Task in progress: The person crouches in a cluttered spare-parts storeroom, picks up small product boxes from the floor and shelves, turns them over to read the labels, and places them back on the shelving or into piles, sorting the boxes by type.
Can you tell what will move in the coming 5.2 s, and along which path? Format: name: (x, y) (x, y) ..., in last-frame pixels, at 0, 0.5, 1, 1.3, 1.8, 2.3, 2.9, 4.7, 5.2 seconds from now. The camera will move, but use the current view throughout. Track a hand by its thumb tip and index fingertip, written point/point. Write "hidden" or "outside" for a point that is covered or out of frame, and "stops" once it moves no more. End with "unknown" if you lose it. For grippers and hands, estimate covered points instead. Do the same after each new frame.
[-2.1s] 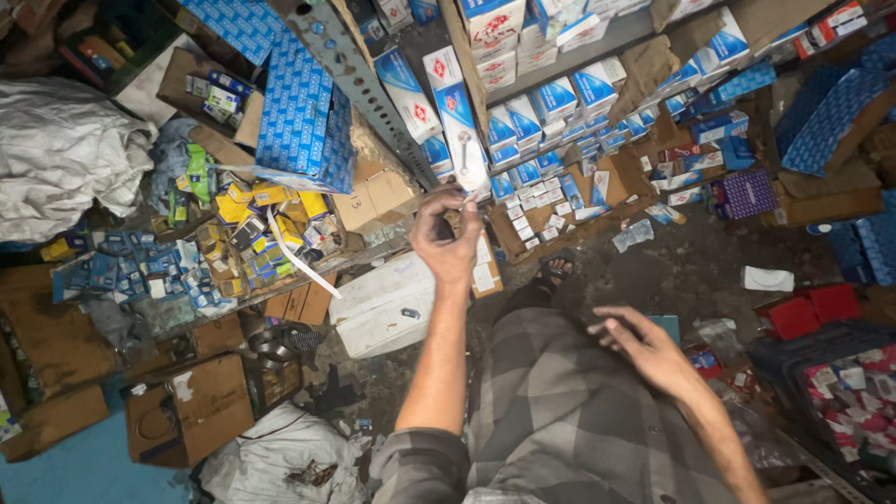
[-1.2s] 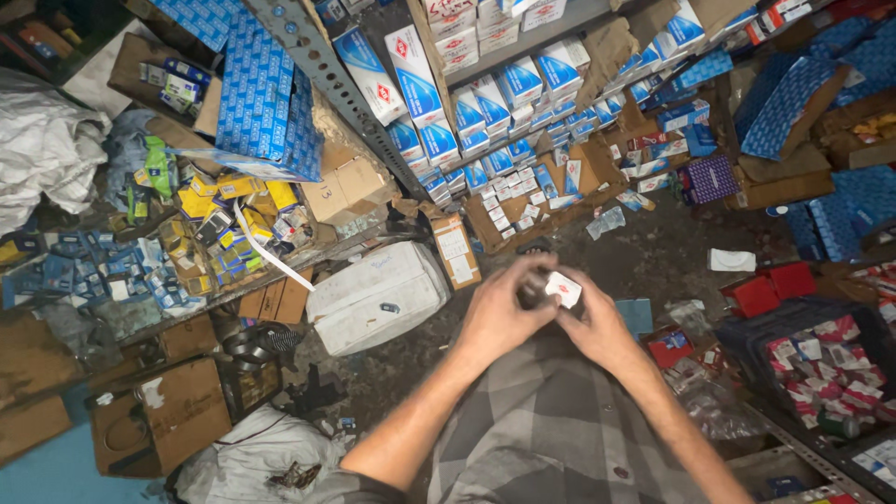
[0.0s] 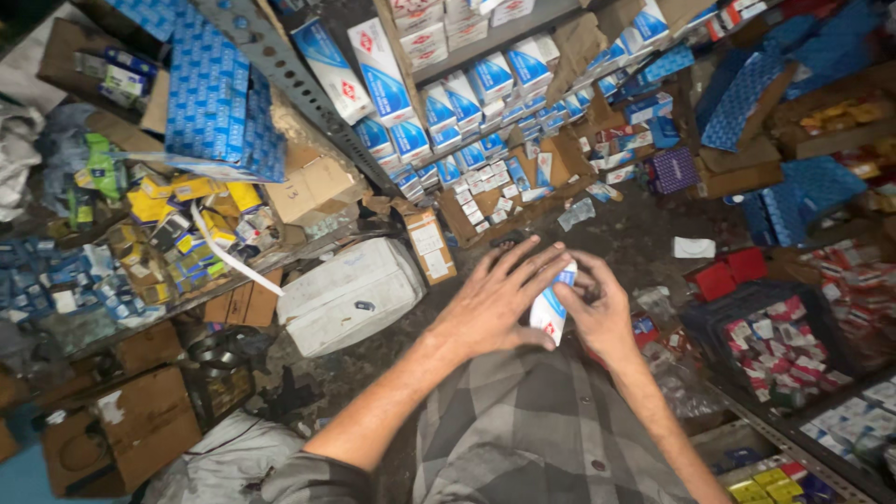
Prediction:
white and blue carton with red logo: (552, 304) (554, 301) (551, 280) (544, 268) (539, 278) (547, 278) (548, 246) hidden (389, 114)
left hand: (548, 352)/(564, 257) (551, 348)/(559, 253) (545, 337)/(560, 250) (538, 306)/(520, 222) (535, 305)/(532, 232) (531, 304)/(545, 254) (534, 266)/(544, 249) unknown
right hand: (558, 288)/(567, 253) (554, 279)/(561, 250) (550, 282)/(566, 250) (537, 288)/(558, 259) (533, 294)/(556, 265) (538, 299)/(572, 261) (548, 289)/(593, 267) (555, 314)/(548, 305) (538, 320)/(530, 310)

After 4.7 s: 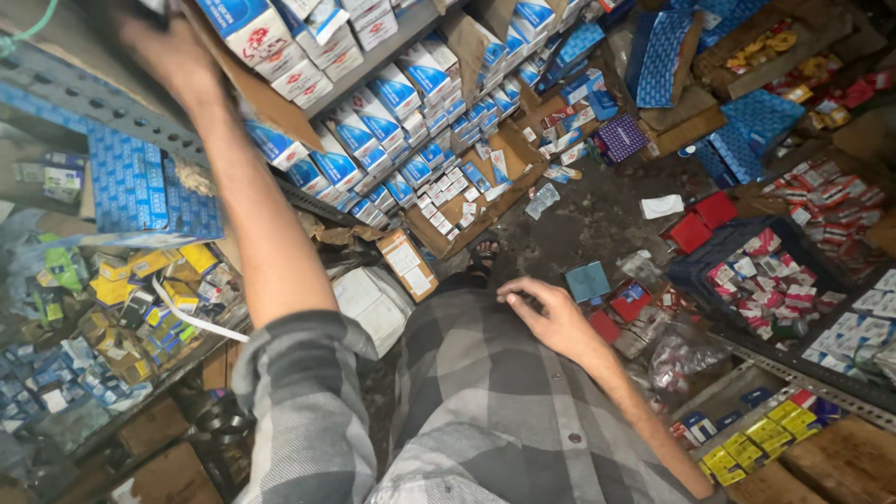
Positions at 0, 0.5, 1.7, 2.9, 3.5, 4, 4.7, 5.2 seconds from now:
white and blue carton with red logo: hidden (263, 152) (653, 301) outside outside outside outside outside
right hand: (510, 299)/(501, 292) (494, 308)/(486, 301) (664, 362)/(708, 359) outside outside outside outside outside

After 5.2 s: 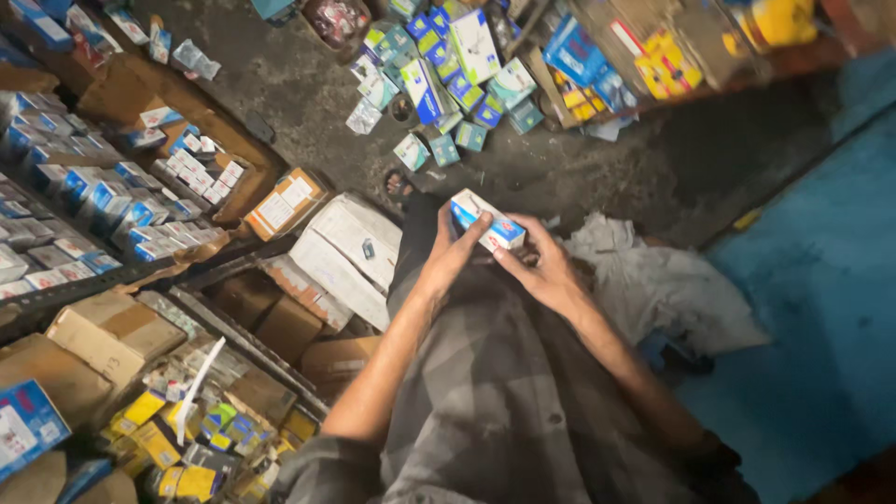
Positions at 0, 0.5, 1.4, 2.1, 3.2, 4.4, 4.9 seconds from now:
white and blue carton with red logo: (487, 221) (342, 142) (375, 63) (360, 28) (367, 23) (384, 35) (383, 35)
left hand: (482, 219)/(462, 202) (334, 136)/(323, 126) (374, 41)/(357, 42) outside (381, 24)/(365, 6) (383, 45)/(377, 3) (383, 47)/(379, 7)
right hand: (499, 256)/(506, 223) (363, 172)/(364, 137) (383, 76)/(383, 54) (371, 45)/(366, 18) (376, 22)/outside (379, 41)/(385, 27) (379, 40)/(383, 27)

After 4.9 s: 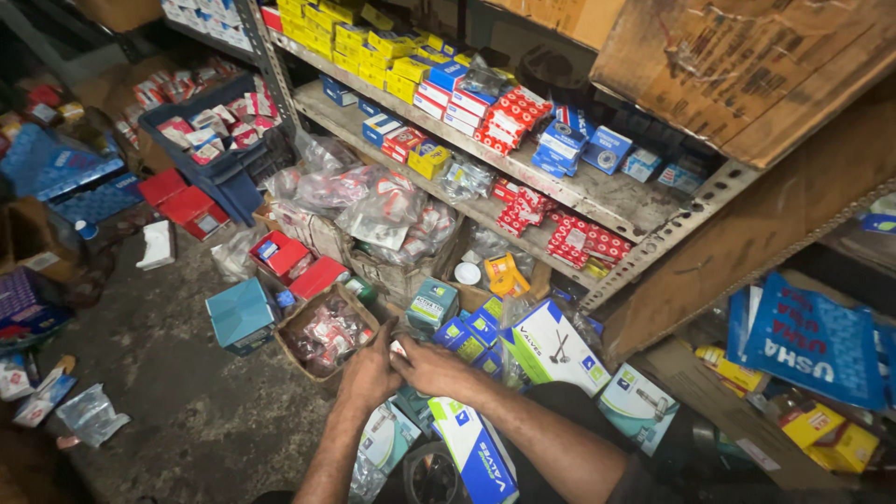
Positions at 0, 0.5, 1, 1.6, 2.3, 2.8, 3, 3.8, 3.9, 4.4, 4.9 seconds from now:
white and blue carton with red logo: (399, 349) (396, 344) (394, 344) (392, 353) (420, 354) (430, 358) (434, 370) (432, 362) (431, 361) (430, 361) (424, 358)
left hand: (399, 366)/(395, 311) (400, 356)/(401, 322) (402, 351)/(400, 316) (418, 357)/(384, 324) (434, 366)/(413, 334) (441, 372)/(425, 335) (445, 383)/(431, 344) (442, 375)/(427, 339) (443, 376)/(427, 340) (441, 376)/(426, 338) (436, 370)/(422, 338)
right hand: (392, 357)/(399, 339) (392, 355)/(399, 339) (390, 352)/(396, 338) (477, 205)/(482, 186) (484, 161)/(484, 134) (478, 169)/(480, 138) (465, 147)/(475, 123) (491, 189)/(497, 168) (496, 202)/(503, 181) (496, 196)/(501, 172) (480, 210)/(474, 167)

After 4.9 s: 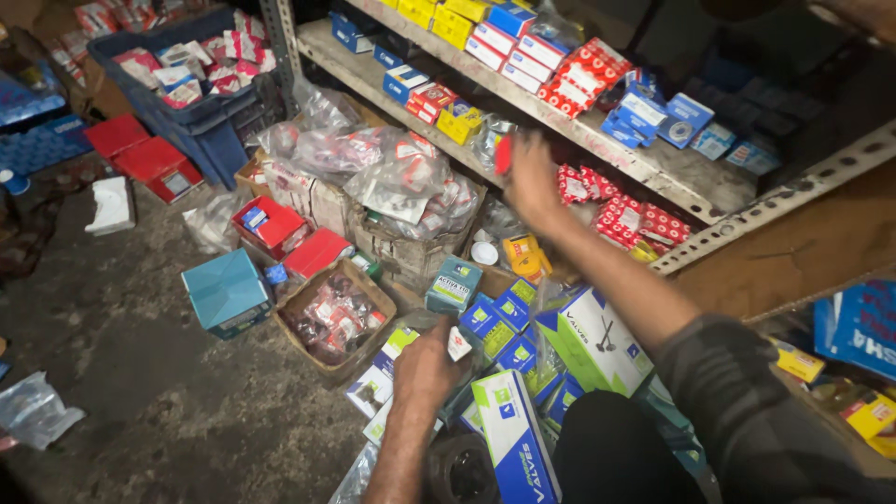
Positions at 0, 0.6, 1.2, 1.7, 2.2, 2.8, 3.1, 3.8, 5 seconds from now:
white and blue carton with red logo: (458, 344) (416, 337) (439, 484) hidden hidden hidden hidden hidden (423, 328)
small red parts box: (504, 154) (505, 333) (558, 438) hidden hidden hidden hidden hidden (441, 308)
left hand: (472, 358)/(454, 322) (445, 342)/(402, 310) (484, 470)/(441, 442) unknown
right hand: (518, 182)/(517, 133) (514, 322)/(496, 308) (540, 469)/(540, 406) unknown

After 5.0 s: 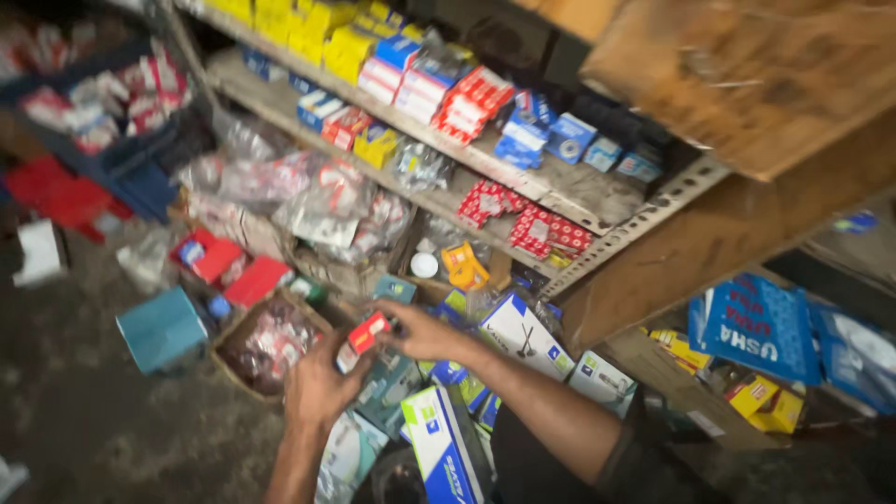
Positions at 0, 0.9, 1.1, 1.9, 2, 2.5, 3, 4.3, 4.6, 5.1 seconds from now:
small red parts box: (368, 333) (368, 354) (372, 352) (383, 350) (393, 344) (400, 343) (387, 353) (457, 160) (480, 165) (482, 159)
left hand: (377, 352)/(351, 329) (360, 376)/(347, 323) (365, 390)/(341, 326) (381, 421)/(366, 354) (380, 420)/(363, 358) (384, 406)/(354, 372) (380, 423)/(367, 398) (407, 455)/(397, 440) (408, 480)/(397, 455) (401, 483)/(396, 453)
right hand: (375, 339)/(361, 313) (373, 371)/(357, 335) (375, 364)/(368, 336) (391, 371)/(393, 325) (396, 367)/(400, 319) (402, 365)/(407, 319) (392, 374)/(381, 325) (458, 163)/(468, 149) (482, 140)/(492, 128) (487, 135)/(494, 119)

